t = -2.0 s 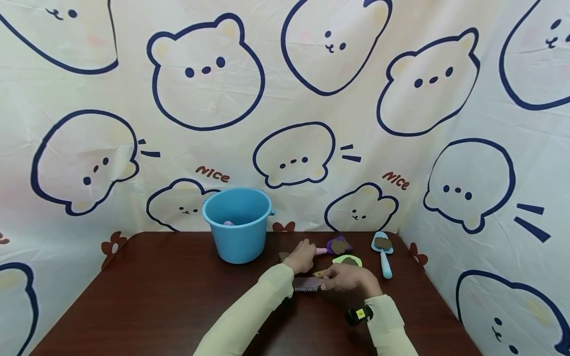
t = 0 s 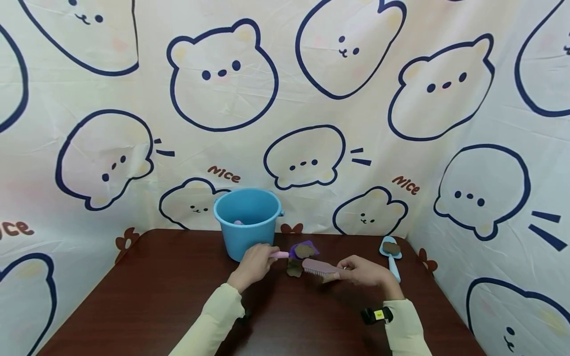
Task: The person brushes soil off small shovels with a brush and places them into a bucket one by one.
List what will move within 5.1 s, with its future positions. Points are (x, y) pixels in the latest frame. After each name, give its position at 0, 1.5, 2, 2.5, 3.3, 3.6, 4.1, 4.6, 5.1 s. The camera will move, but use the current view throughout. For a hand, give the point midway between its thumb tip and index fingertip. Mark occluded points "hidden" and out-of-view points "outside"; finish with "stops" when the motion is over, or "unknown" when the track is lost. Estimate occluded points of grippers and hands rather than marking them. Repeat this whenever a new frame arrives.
purple shovel with pink handle: (293, 253) (279, 257) (277, 257) (274, 257) (268, 256) (267, 257) (271, 258) (275, 261) (276, 262)
pink scrubbing brush: (324, 268) (291, 257) (292, 259) (298, 259) (303, 257) (304, 257) (300, 254) (291, 255) (288, 260)
left hand: (273, 257) (267, 260) (264, 260) (257, 260) (249, 258) (248, 257) (253, 259) (259, 262) (262, 262)
right hand: (330, 278) (291, 272) (291, 273) (297, 273) (302, 270) (303, 270) (301, 268) (290, 271) (287, 276)

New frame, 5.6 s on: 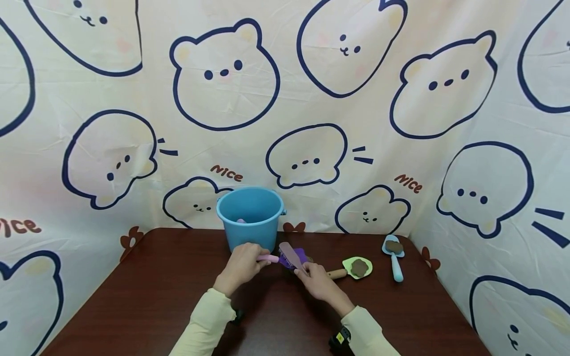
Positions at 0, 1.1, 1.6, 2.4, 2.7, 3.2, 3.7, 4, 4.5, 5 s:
pink scrubbing brush: (293, 258) (303, 254) (305, 253) (290, 255) (287, 257) (290, 257) (291, 257) (293, 257) (296, 255) (300, 252)
left hand: (265, 260) (259, 258) (256, 257) (258, 258) (259, 258) (259, 258) (259, 258) (259, 257) (256, 255) (254, 255)
right hand: (292, 274) (301, 270) (305, 267) (288, 271) (286, 274) (287, 274) (289, 273) (291, 273) (294, 272) (297, 269)

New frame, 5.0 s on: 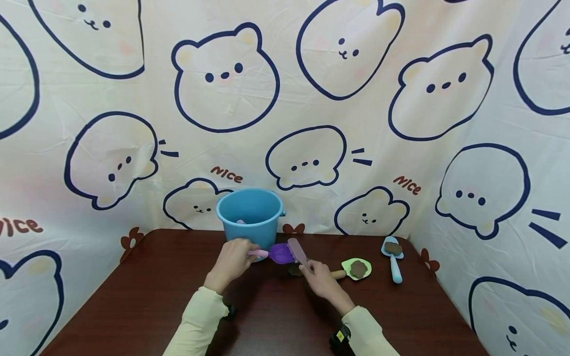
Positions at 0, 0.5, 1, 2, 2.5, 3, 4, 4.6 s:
pink scrubbing brush: (299, 253) (305, 253) (309, 249) (301, 246) (295, 250) (286, 254) (291, 251) (300, 248)
right hand: (296, 270) (304, 269) (308, 264) (298, 262) (292, 266) (286, 270) (290, 269) (297, 265)

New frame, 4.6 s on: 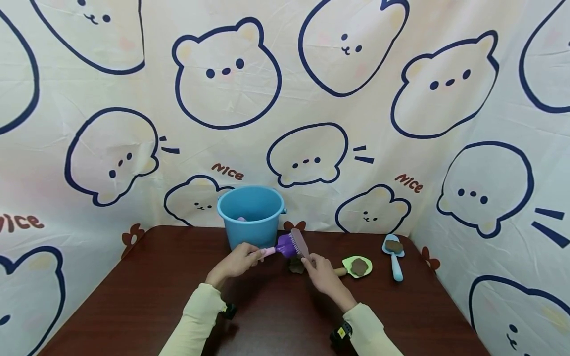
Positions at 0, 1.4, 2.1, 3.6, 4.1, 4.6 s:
pink scrubbing brush: (301, 245) (301, 246) (290, 249) (304, 246) stops

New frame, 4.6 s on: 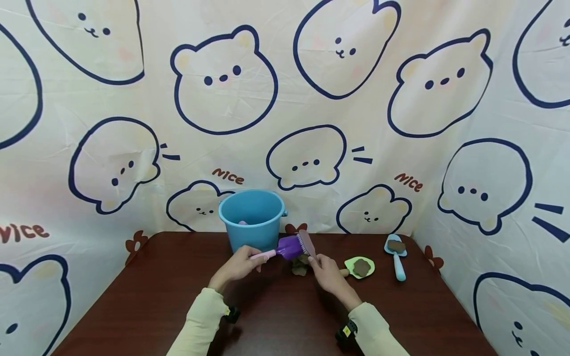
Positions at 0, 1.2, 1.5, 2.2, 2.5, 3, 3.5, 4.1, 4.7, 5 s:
pink scrubbing brush: (308, 246) (292, 249) (296, 248) (302, 247) (305, 248) (309, 247) (306, 244) (291, 248) (294, 248) (298, 247)
right hand: (305, 262) (290, 267) (293, 266) (299, 265) (302, 265) (306, 263) (302, 260) (290, 267) (293, 267) (295, 266)

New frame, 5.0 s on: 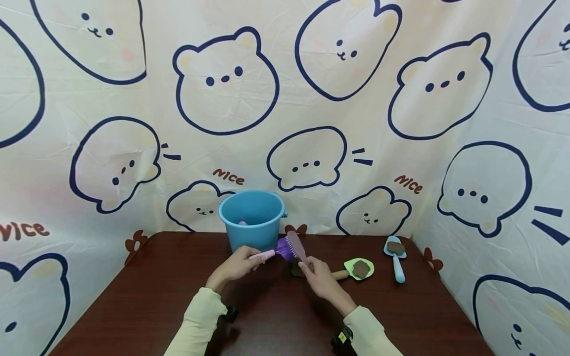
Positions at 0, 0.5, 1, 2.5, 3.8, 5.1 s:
purple shovel with pink handle: (277, 251) (276, 251) (274, 249) (263, 221) (256, 213) hidden
pink scrubbing brush: (297, 248) (301, 248) (304, 247) (315, 250) (328, 250) (343, 246)
left hand: (258, 263) (255, 263) (252, 263) (242, 235) (243, 216) (247, 208)
right hand: (295, 267) (299, 267) (301, 266) (313, 265) (329, 265) (343, 260)

